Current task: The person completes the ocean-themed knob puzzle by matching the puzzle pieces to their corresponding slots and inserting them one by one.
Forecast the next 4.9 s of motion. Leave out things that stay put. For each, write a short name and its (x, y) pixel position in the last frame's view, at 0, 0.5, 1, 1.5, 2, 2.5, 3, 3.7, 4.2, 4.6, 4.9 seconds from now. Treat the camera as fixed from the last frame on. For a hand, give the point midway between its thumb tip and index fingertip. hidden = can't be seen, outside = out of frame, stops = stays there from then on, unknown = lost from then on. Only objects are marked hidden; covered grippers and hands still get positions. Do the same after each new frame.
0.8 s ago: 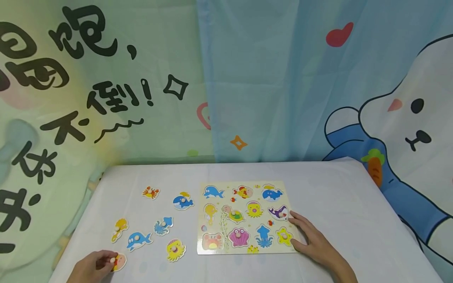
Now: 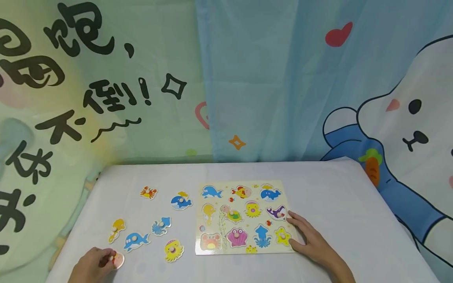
red, yellow and pink fish puzzle piece: (115, 260) (140, 244) (170, 227) (200, 219) (221, 209) (241, 193) (244, 193) stops
left hand: (129, 255) (150, 239) (180, 223) (208, 214) (229, 206) (247, 193) (252, 191) stops

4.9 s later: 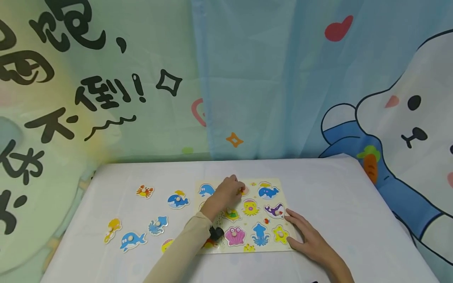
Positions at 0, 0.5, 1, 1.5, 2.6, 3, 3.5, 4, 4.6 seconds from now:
left hand: (252, 190) (250, 187) (231, 188) (197, 196) (145, 234) (146, 234) (145, 233) (145, 232) (149, 231)

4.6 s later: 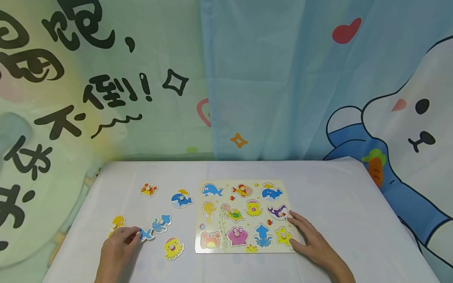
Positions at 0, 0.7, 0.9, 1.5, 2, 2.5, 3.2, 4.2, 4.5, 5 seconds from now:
light blue dolphin puzzle piece: (142, 234) (147, 235) (147, 235) (152, 232) (165, 231) (177, 221) (210, 191) (216, 191) stops
left hand: (153, 229) (157, 230) (158, 229) (165, 230) (177, 229) (189, 218) (219, 188) (224, 188) stops

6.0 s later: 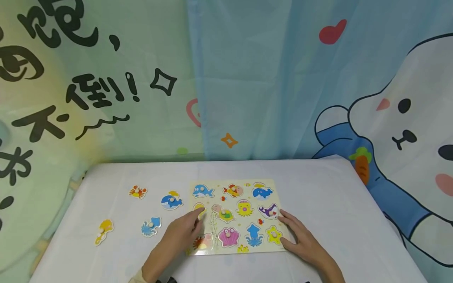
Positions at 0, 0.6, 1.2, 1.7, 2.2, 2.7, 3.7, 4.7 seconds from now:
blue squid puzzle piece: (151, 226) (151, 226) (151, 226) (151, 226) (154, 225) (153, 226) (196, 234) (256, 236)
left hand: (213, 212) (190, 223) (180, 224) (168, 223) (165, 221) (166, 221) (207, 228) (263, 232)

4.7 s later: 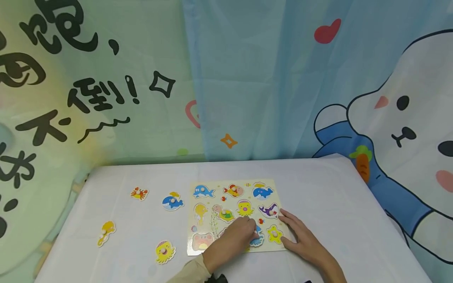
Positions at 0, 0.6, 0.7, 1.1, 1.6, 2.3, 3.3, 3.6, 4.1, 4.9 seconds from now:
left hand: (264, 231) (265, 231) (265, 230) (267, 229) (272, 238) (255, 240) (177, 246) (173, 246) (176, 246) (179, 247)

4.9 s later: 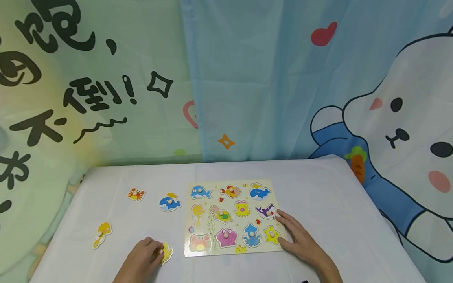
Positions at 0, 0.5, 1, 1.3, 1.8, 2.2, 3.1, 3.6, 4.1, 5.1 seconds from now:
yellow octopus puzzle piece: (164, 252) (167, 246) (200, 226) (220, 219) (242, 211) stops
left hand: (176, 248) (179, 241) (211, 223) (229, 216) (251, 210) (253, 206) (254, 207) (253, 205) (230, 192) (156, 193)

